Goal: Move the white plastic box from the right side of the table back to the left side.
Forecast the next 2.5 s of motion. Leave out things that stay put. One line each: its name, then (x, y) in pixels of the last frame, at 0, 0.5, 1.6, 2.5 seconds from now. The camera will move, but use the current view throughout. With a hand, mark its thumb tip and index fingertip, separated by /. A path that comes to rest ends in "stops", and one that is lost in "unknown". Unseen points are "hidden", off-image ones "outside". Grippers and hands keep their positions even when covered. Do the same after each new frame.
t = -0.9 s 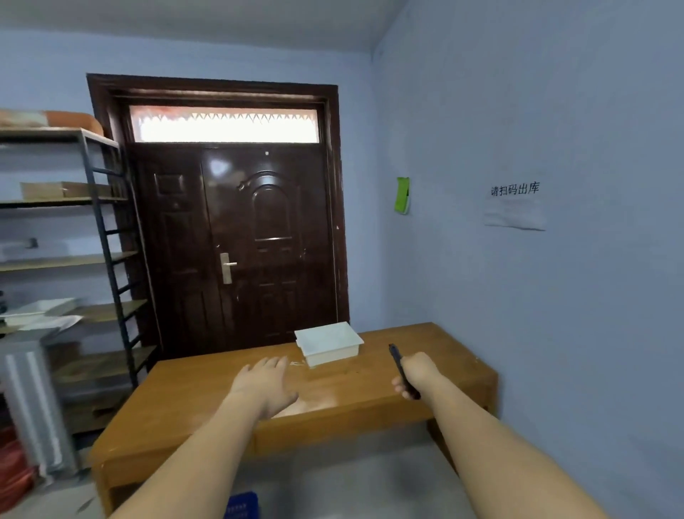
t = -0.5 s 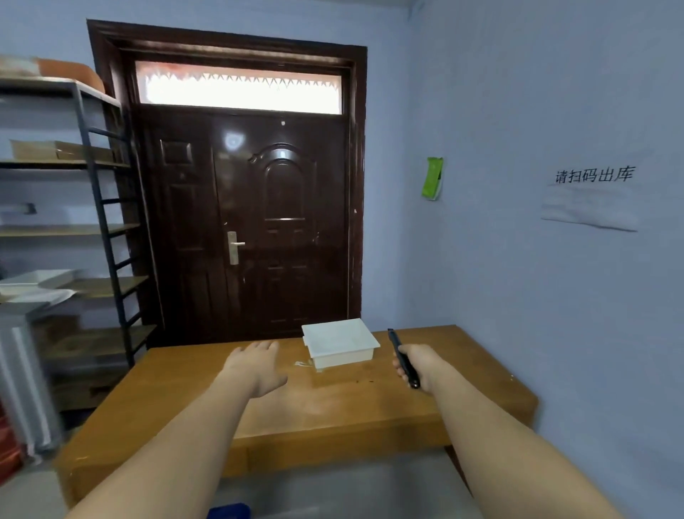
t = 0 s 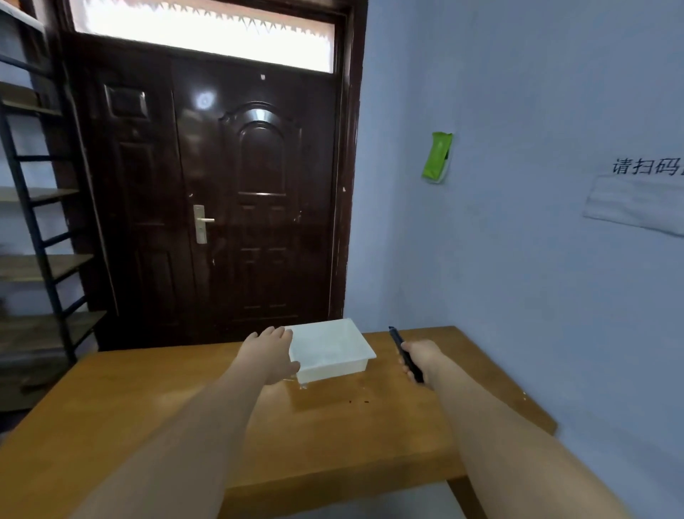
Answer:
black pen: (406, 355) (396, 329) (477, 310) (497, 376)
left hand: (298, 358)/(291, 324) (331, 326)/(317, 305) (424, 296)/(415, 280) (451, 346)/(435, 329)
right hand: (406, 349)/(400, 358) (394, 331)/(396, 332) (473, 308)/(477, 312) (499, 376)/(504, 381)

